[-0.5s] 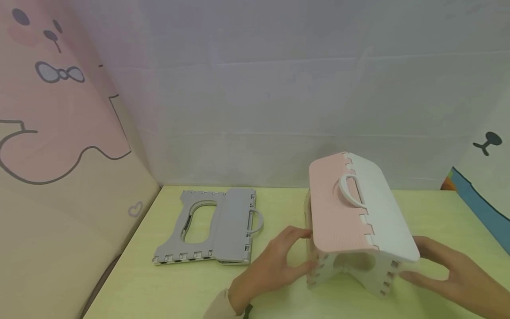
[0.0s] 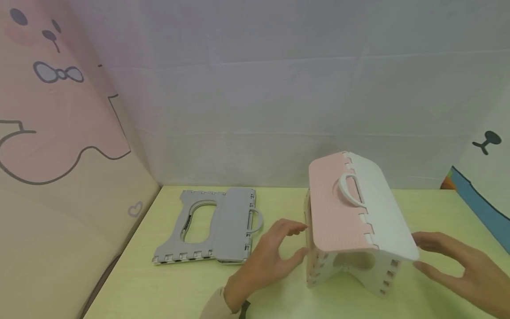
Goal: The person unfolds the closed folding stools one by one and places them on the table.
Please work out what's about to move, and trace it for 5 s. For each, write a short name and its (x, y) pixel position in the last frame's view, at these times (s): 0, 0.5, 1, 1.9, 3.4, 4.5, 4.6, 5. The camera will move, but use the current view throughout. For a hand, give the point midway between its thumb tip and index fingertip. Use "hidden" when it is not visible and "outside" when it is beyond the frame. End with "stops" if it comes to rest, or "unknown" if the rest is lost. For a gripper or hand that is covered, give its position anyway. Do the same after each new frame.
left hand: (306, 240) (302, 235) (308, 234) (324, 238) (335, 246) stops
right hand: (408, 251) (420, 241) (422, 235) (403, 244) (401, 255) stops

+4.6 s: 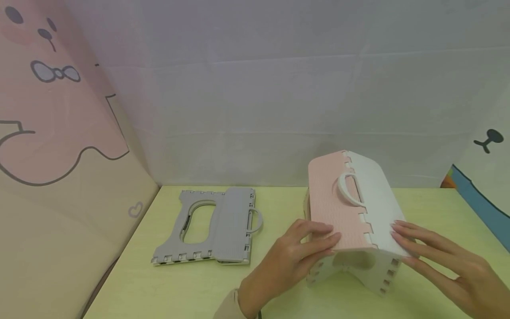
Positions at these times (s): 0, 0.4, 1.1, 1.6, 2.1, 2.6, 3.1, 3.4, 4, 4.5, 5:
pink and white folding stool: (358, 217) (358, 217) (358, 217) (358, 217) (358, 218) (358, 218) (357, 219) (357, 219) (357, 219) (363, 217) (368, 216)
left hand: (334, 245) (334, 245) (334, 245) (334, 244) (333, 243) (333, 243) (333, 244) (333, 244) (333, 243) (339, 240) (345, 238)
right hand: (400, 255) (400, 255) (400, 254) (400, 254) (399, 254) (401, 253) (400, 252) (400, 252) (399, 250) (405, 246) (410, 244)

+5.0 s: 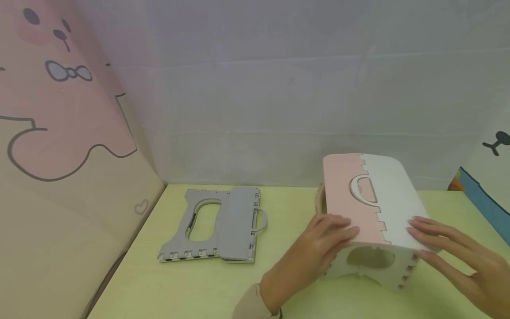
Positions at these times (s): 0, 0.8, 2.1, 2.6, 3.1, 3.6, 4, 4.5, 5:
pink and white folding stool: (375, 215) (382, 213) (392, 210) (396, 210) (400, 208) (403, 207) (405, 207) (407, 206) (411, 205)
left hand: (351, 236) (360, 235) (374, 231) (379, 231) (384, 229) (388, 228) (390, 227) (394, 226) unknown
right hand: (416, 243) (427, 242) (437, 231) (443, 231) (447, 228) (445, 222) (448, 223) (454, 219) (458, 221)

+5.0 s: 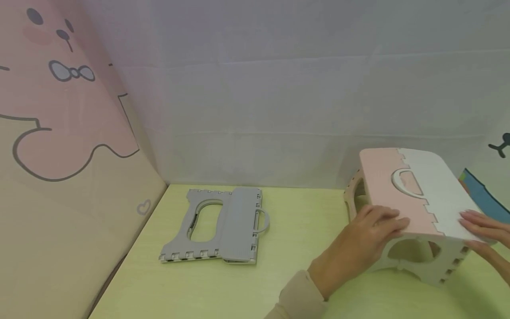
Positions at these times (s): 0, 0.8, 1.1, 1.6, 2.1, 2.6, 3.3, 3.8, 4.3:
right hand: (464, 224) (469, 224) (470, 222) (469, 223) (465, 221) (464, 223) (450, 230) (442, 238) (427, 247)

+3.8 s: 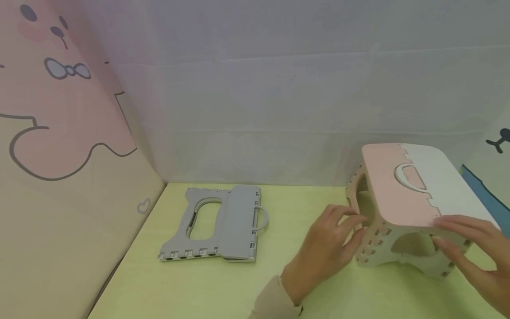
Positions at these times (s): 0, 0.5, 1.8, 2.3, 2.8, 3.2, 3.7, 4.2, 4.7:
left hand: (365, 226) (352, 226) (324, 232) (314, 234) (298, 236) (285, 240) (269, 241) (255, 241) (247, 241)
right hand: (440, 233) (426, 242) (376, 257) (360, 256) (349, 255) (338, 255) (330, 252) (321, 247) (311, 245)

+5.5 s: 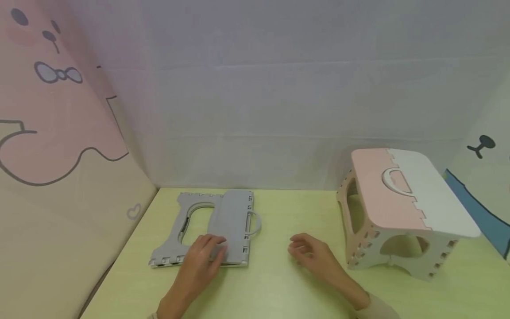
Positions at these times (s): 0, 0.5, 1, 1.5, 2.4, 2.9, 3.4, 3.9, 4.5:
left hand: (224, 246) (215, 248) (208, 250) (201, 251) (193, 251) (190, 251) (193, 254) stops
right hand: (289, 245) (282, 245) (277, 243) (271, 243) (259, 238) (256, 235) (254, 231) (254, 229) (254, 226)

